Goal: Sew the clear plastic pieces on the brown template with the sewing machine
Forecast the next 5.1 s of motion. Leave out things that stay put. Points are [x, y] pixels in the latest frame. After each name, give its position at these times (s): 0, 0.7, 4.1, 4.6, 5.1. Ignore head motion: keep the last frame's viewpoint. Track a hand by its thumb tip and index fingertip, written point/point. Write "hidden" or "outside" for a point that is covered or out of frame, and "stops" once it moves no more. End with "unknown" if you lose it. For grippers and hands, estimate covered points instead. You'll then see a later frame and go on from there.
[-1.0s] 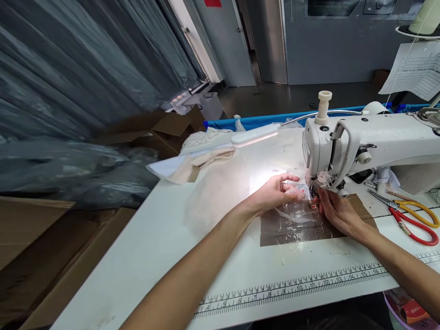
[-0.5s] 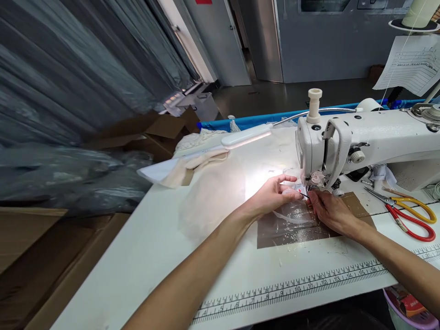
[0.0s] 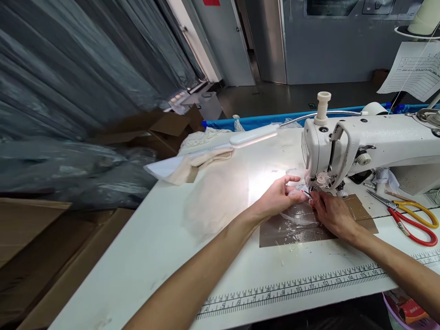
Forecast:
clear plastic piece: [298, 210] [298, 212] [270, 164] [272, 169] hidden
blue thread snips: [310, 196] [310, 195] [353, 206] stops
left hand: [310, 198]/[302, 182] [309, 201]/[304, 182] [281, 181]/[283, 173] [280, 188]/[284, 185] [205, 196]/[209, 186]

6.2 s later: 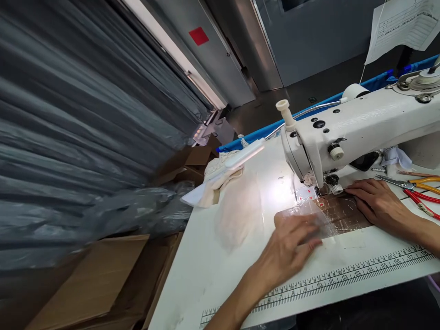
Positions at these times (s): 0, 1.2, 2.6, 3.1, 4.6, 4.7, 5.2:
clear plastic piece: [309, 221] [309, 213] [315, 211] [318, 211] [316, 208] stops
left hand: [315, 239]/[317, 229] [292, 192]/[293, 184] [314, 211]/[319, 214] [316, 212]/[322, 211] [317, 209]/[321, 211] [316, 210]/[321, 210] [312, 206]/[315, 204]
right hand: [357, 197]/[343, 191] [325, 202]/[326, 204] [328, 207]/[318, 205] [329, 206]/[317, 200] [334, 207]/[319, 204] [334, 210]/[319, 209] [333, 213]/[321, 211]

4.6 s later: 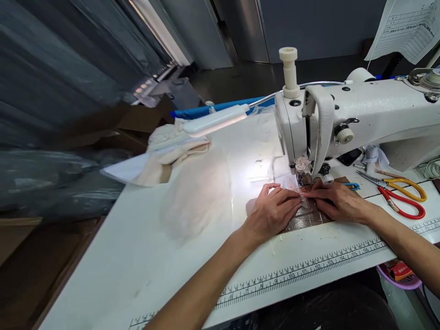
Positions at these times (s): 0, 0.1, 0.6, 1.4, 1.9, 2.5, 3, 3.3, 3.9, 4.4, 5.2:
clear plastic piece: [297, 199] [298, 199] [296, 197] [294, 195] [292, 194] [292, 194] [291, 192] [292, 192] [292, 192] [289, 185] [287, 179]
left hand: [298, 200]/[302, 202] [298, 201]/[302, 202] [294, 196]/[297, 194] [296, 194]/[299, 185] [296, 195]/[299, 184] [296, 195]/[300, 184] [292, 197]/[296, 197] [297, 204]/[299, 205] [299, 210]/[302, 208] [297, 209]/[298, 206] [296, 205]/[296, 194]

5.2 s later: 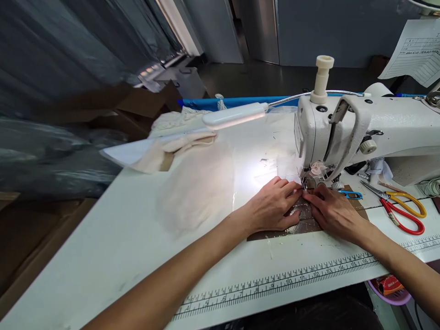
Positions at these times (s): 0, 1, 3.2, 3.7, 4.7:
clear plastic piece: [292, 182] [286, 176] [293, 186] [289, 194] [264, 183]
left hand: [299, 209]/[299, 198] [301, 205]/[296, 189] [289, 173]/[284, 179] [287, 183]/[285, 175] [161, 181]/[165, 164]
right hand: [315, 204]/[303, 198] [323, 183]/[321, 192] [319, 200]/[309, 199] [320, 200]/[309, 199] [322, 239]/[305, 226]

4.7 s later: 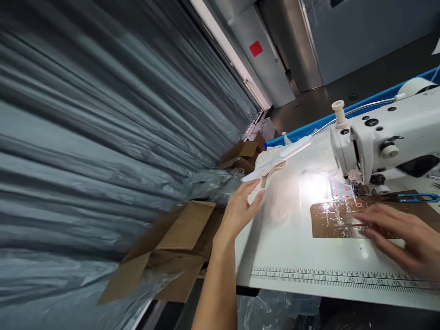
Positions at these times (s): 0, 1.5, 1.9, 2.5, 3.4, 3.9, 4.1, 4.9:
clear plastic piece: [316, 188] [318, 176] hidden hidden hidden hidden hidden hidden
clear plastic piece: hidden [347, 215] [342, 215] [343, 212] [357, 226] [342, 209] [342, 209] [356, 221]
left hand: [265, 191]/[264, 181] [330, 175]/[330, 172] unknown
right hand: [373, 237]/[356, 224] [372, 242]/[361, 244] [359, 223]/[352, 222] [368, 218]/[353, 215] [367, 207]/[352, 195] [371, 200]/[365, 191] [380, 195]/[370, 192] [376, 202]/[362, 200]

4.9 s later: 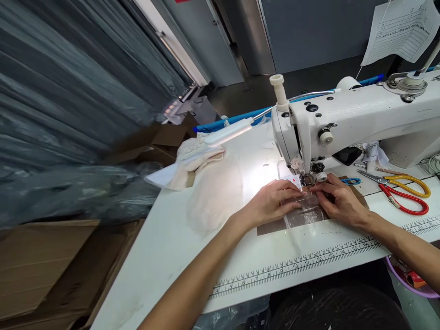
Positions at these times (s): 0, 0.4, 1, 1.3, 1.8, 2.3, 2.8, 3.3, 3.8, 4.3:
clear plastic piece: [301, 213] [304, 217] [301, 228] [304, 232] [284, 203] [296, 198] [294, 199] [291, 200] [293, 196] [293, 197]
left hand: [300, 202]/[305, 199] [300, 200]/[300, 207] [274, 210]/[293, 202] [298, 217]/[300, 216] [297, 174]/[290, 176] [296, 213]/[297, 216] [300, 213]/[299, 216] [295, 213]/[291, 218] [297, 209]/[299, 212] [299, 211]/[302, 211]
right hand: [318, 192]/[307, 192] [310, 205]/[304, 199] [307, 216]/[313, 219] [307, 220]/[315, 224] [305, 200]/[306, 198] [312, 199]/[300, 194] [312, 199]/[299, 194] [310, 204]/[300, 198] [316, 199]/[303, 195] [315, 203]/[302, 200]

